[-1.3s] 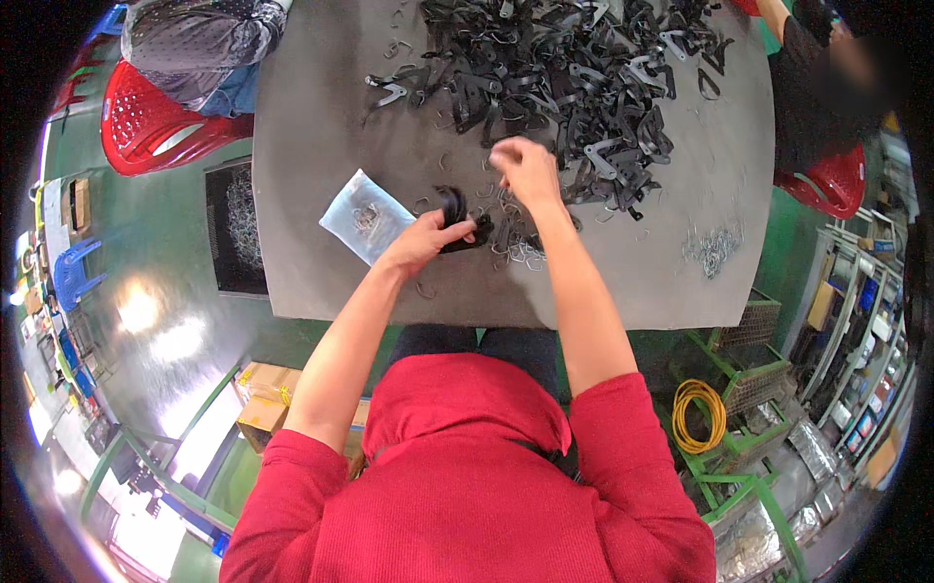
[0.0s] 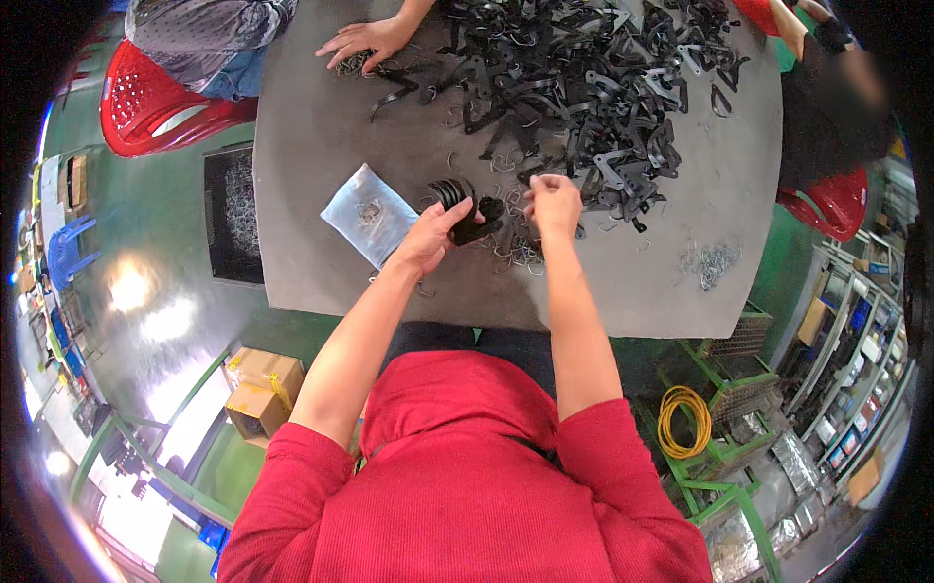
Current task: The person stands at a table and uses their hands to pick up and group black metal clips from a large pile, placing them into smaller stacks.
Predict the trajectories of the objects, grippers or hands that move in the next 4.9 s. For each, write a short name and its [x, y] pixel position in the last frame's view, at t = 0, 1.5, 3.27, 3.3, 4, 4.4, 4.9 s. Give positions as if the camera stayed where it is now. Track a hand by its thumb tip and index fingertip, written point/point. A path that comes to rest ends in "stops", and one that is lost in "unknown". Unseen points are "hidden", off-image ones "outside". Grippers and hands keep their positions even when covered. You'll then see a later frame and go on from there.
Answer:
stack of black metal clips: [467, 210] [455, 232] [472, 195] [471, 195] [440, 189] [440, 190] [448, 190]
black metal clip: hidden [525, 235] [491, 205] [491, 205] hidden hidden hidden
left hand: [464, 197]/[475, 205] [457, 229]/[461, 229] [487, 214]/[488, 212] [487, 215]/[487, 212] [450, 190]/[451, 188] [450, 191]/[451, 189] [460, 194]/[461, 192]
right hand: [529, 178]/[532, 183] [543, 233]/[528, 239] [499, 169]/[491, 169] [500, 171]/[494, 169] [470, 227]/[483, 198] [478, 225]/[484, 208] [493, 219]/[500, 203]

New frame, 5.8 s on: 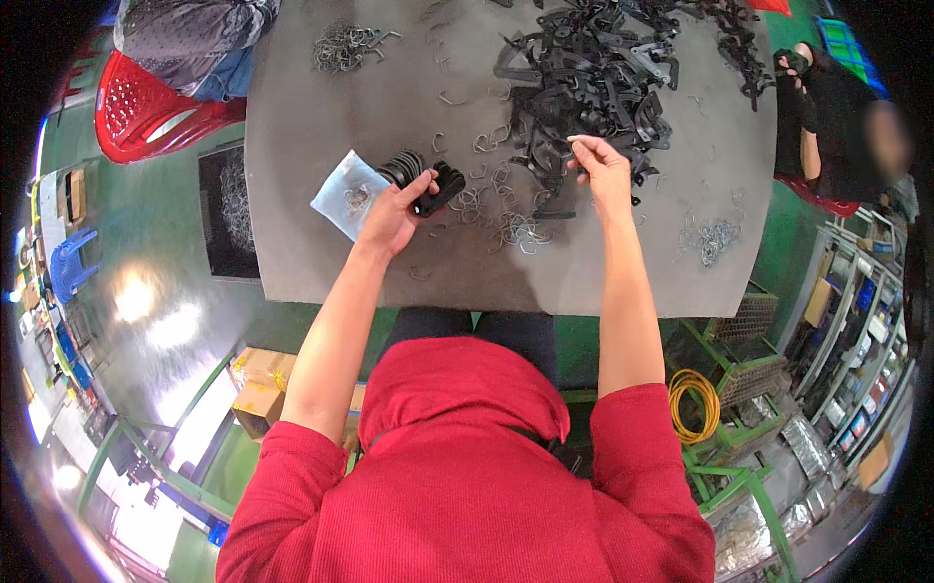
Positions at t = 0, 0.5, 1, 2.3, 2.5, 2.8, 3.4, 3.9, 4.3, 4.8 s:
stack of black metal clips: [425, 179] [436, 187] [488, 189] [495, 204] [507, 203] [520, 195] [534, 148] [530, 156] [520, 183] [533, 181]
black metal clip: [560, 157] [555, 151] [509, 186] hidden hidden hidden hidden hidden hidden hidden
left hand: [423, 175]/[432, 176] [438, 179]/[447, 180] [491, 180]/[500, 194] [511, 240]/[518, 216] [514, 245]/[522, 220] [507, 225]/[513, 182] [521, 182]/[540, 125] [530, 201]/[540, 153] [519, 187]/[537, 178] [521, 177]/[528, 171]
right hand: [576, 144]/[573, 138] [574, 137]/[566, 134] [512, 157]/[503, 162] [499, 218]/[512, 211] [510, 213]/[519, 214] [522, 172]/[523, 171] [527, 107]/[527, 117] [524, 152]/[535, 125] [527, 175]/[531, 149] [540, 171]/[540, 145]

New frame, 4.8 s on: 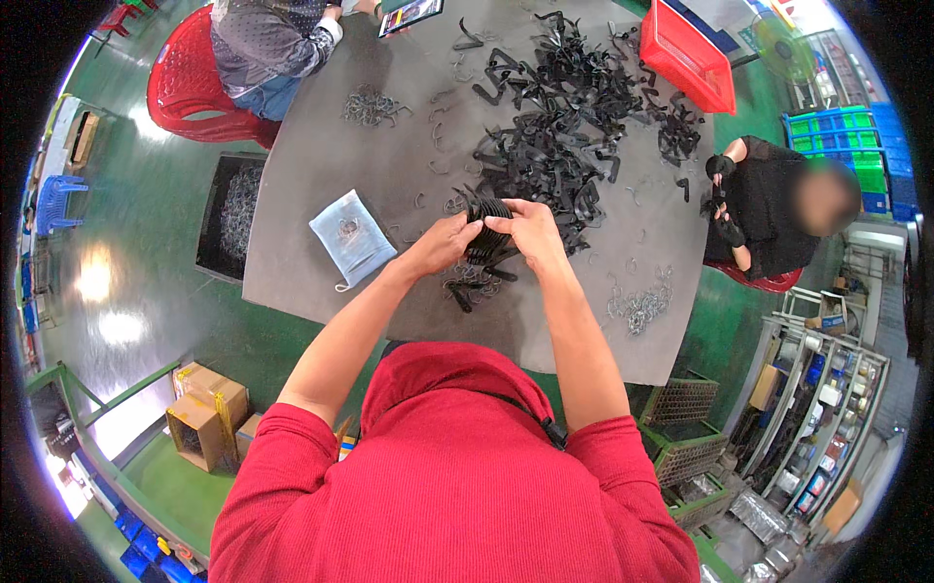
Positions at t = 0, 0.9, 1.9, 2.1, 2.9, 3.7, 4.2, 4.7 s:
stack of black metal clips: [486, 229] [493, 219] [498, 186] [497, 185] [505, 174] [545, 108] [628, 69] hidden
left hand: [477, 223]/[484, 224] [478, 255]/[489, 209] [489, 201]/[470, 155] [479, 196]/[463, 159] [497, 187]/[484, 161] [539, 107]/[525, 100] [390, 177]/[396, 181] [359, 218]/[374, 234]
right hand: [492, 219]/[495, 204] [484, 206]/[495, 194] [530, 178]/[511, 176] [521, 195]/[507, 185] [511, 190]/[518, 170] [555, 120]/[565, 119] [629, 75]/[633, 77] [647, 57]/[652, 59]

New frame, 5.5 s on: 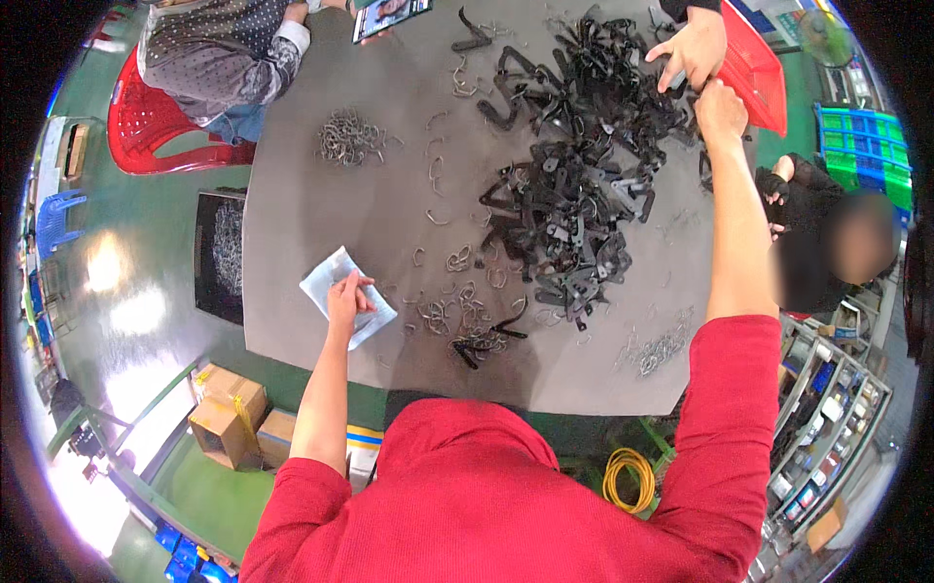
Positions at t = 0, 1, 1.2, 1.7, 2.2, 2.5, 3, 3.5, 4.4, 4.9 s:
stack of black metal clips: hidden hidden [494, 294] [434, 310] [489, 335] [462, 320] [448, 313] [451, 315] [466, 310] [476, 307]
black metal clip: hidden hidden [474, 355] [484, 332] [497, 336] hidden hidden hidden hidden hidden
black metal clip: hidden hidden hidden hidden hidden hidden [516, 227] [512, 300] hidden hidden
black metal clip: hidden hidden hidden hidden hidden hidden hidden hidden [527, 288] [480, 318]
left hand: [355, 270]/[371, 283] [523, 309]/[514, 302] [502, 288]/[491, 284] [438, 292]/[443, 293] [488, 330]/[485, 324] [464, 312]/[461, 317] [451, 300]/[454, 306] [450, 306]/[456, 309] [466, 306]/[471, 308] [481, 304]/[486, 309]
right hand: [714, 89]/[718, 95] [590, 313]/[585, 301] [502, 372]/[505, 367] [514, 318]/[508, 326] [517, 315]/[506, 326] [524, 277]/[523, 274] [523, 224]/[520, 229] [524, 291]/[523, 291] [535, 295]/[529, 289] [480, 321]/[480, 316]

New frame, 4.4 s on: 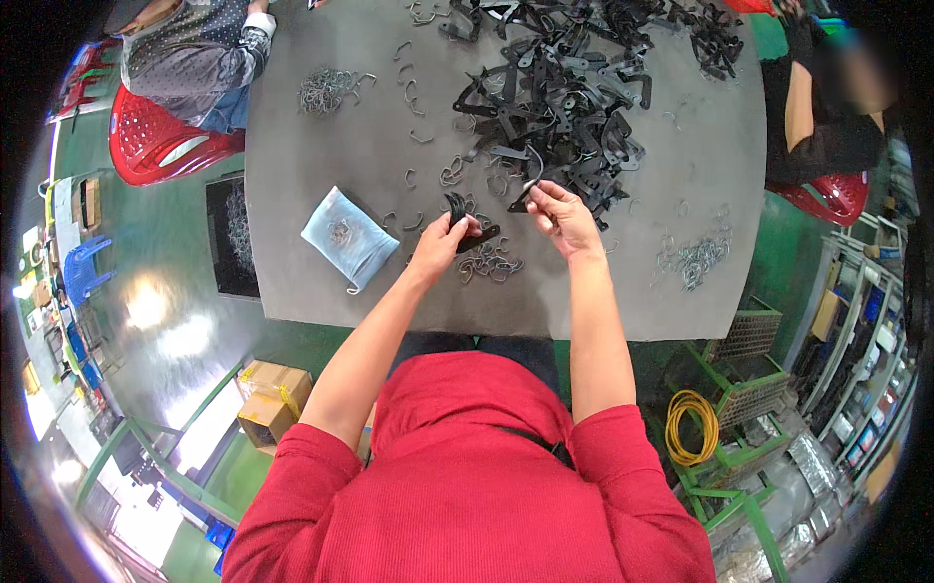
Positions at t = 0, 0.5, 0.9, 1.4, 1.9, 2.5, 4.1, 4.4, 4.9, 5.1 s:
stack of black metal clips: [468, 224] [477, 218] [455, 213] [446, 220] [475, 240] [470, 251] [497, 235] [506, 250] [485, 231] [488, 226]
black metal clip: [527, 185] [484, 230] hidden hidden hidden hidden hidden hidden hidden hidden
black metal clip: hidden hidden [555, 122] [532, 156] [481, 231] hidden hidden hidden hidden hidden
black metal clip: hidden hidden hidden hidden hidden hidden hidden hidden [590, 211] [577, 240]
left hand: [467, 220]/[475, 223] [481, 212]/[490, 220] [452, 201]/[459, 207] [440, 207]/[449, 213] [478, 235]/[481, 242] [464, 238]/[472, 237] [507, 240]/[508, 244] [512, 262]/[517, 258] [486, 231]/[489, 231] [489, 224]/[493, 228]
right hand: [535, 190]/[531, 187] [484, 232]/[486, 230] [547, 126]/[557, 144] [548, 131]/[545, 148] [487, 217]/[484, 230] [524, 222]/[534, 222] [530, 228]/[530, 238] [568, 214]/[576, 210] [625, 191]/[614, 200] [607, 206]/[601, 217]

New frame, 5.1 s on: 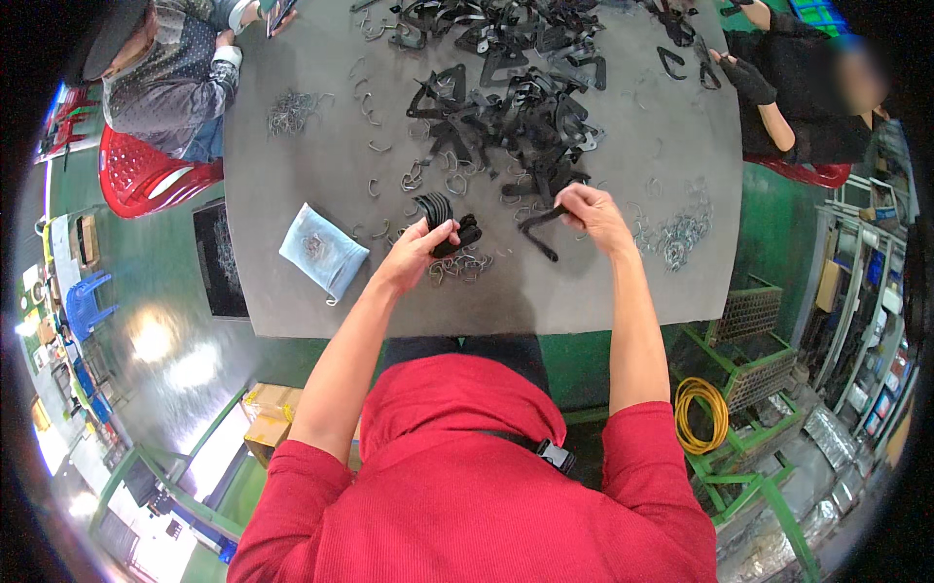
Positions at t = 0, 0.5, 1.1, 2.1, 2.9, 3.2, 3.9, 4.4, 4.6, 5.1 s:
stack of black metal clips: [447, 224] [482, 235] [456, 216] [469, 239] [472, 268] [465, 263] [465, 243] [459, 231] [456, 225] [463, 224]
black metal clip: hidden hidden [593, 121] [487, 265] hidden hidden hidden hidden hidden hidden
black metal clip: hidden hidden hidden hidden [544, 191] [553, 188] [491, 245] hidden hidden hidden
black metal clip: hidden hidden hidden hidden hidden hidden hidden hidden [554, 125] [515, 201]
left hand: [446, 222]/[454, 226] [486, 250]/[488, 246] [456, 225]/[464, 219] [473, 249]/[478, 248] [474, 284]/[480, 277] [465, 279]/[471, 275] [481, 252]/[487, 244] [468, 252]/[469, 236] [467, 250]/[468, 233] [472, 237]/[478, 226]
right hand: [563, 190]/[561, 202] [536, 165]/[543, 156] [623, 127]/[618, 120] [511, 236]/[503, 236] [548, 191]/[544, 186] [563, 186]/[561, 180] [491, 246]/[495, 236] [545, 161]/[545, 156] [550, 144]/[552, 135] [532, 211]/[537, 200]

